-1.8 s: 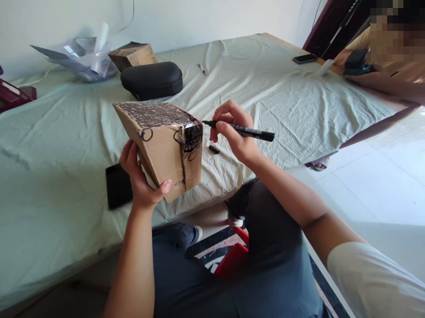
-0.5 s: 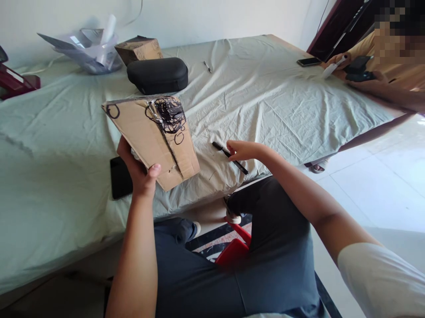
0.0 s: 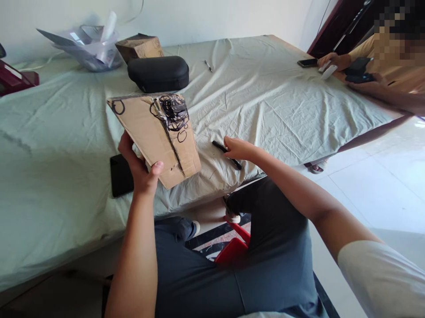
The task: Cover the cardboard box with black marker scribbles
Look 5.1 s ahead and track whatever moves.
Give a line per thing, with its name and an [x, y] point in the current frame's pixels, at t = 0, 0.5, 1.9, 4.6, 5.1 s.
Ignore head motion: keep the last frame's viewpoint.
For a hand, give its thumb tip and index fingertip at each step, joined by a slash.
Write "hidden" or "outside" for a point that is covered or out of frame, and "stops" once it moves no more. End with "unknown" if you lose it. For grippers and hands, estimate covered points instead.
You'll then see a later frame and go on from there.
black marker: [231, 158] [227, 157] [226, 146] [214, 162] [214, 162]
black marker cap: [216, 144] [213, 144] [219, 136] hidden hidden
right hand: [227, 155]/[225, 150] [215, 151]/[219, 149] [212, 122]/[218, 136] [204, 150]/[184, 117] [200, 156]/[192, 114]

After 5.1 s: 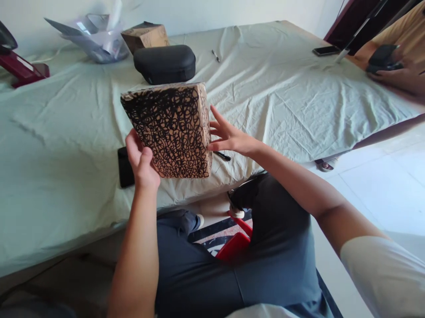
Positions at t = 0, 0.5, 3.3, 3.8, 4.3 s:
scribbled cardboard box: [169, 131] [178, 113] [156, 134] [173, 140] [169, 143]
left hand: [151, 149]/[140, 127] [170, 154]/[151, 145] [138, 160]/[139, 151] unknown
right hand: [207, 149]/[199, 105] [209, 157]/[204, 95] [193, 168]/[185, 107] [204, 114]/[185, 125] [199, 117]/[187, 131]

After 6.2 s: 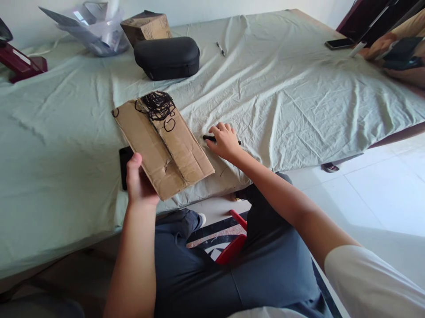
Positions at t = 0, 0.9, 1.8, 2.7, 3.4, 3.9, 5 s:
scribbled cardboard box: hidden [167, 144] [170, 145] [176, 150] [178, 152] [170, 151] [166, 147]
black marker: [224, 140] hidden hidden [228, 93] [219, 101] [223, 97] [221, 139]
right hand: [208, 140]/[208, 134] [210, 136]/[209, 136] [230, 142]/[218, 141] [191, 85]/[199, 98] [186, 102]/[197, 108] [197, 91]/[201, 92] [222, 142]/[217, 139]

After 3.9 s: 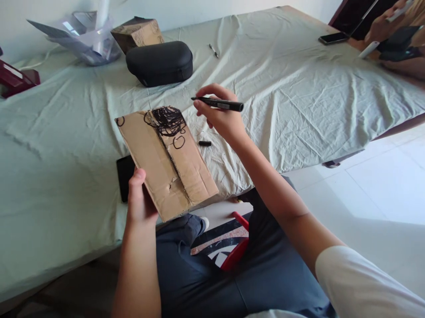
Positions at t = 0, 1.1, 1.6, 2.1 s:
black marker: [218, 103] [219, 142] [218, 146] hidden
left hand: [146, 165]/[154, 156] [139, 160]/[149, 151] stops
right hand: [191, 99]/[195, 99] [221, 145]/[216, 143] [201, 145]/[200, 142] [207, 118]/[218, 138]

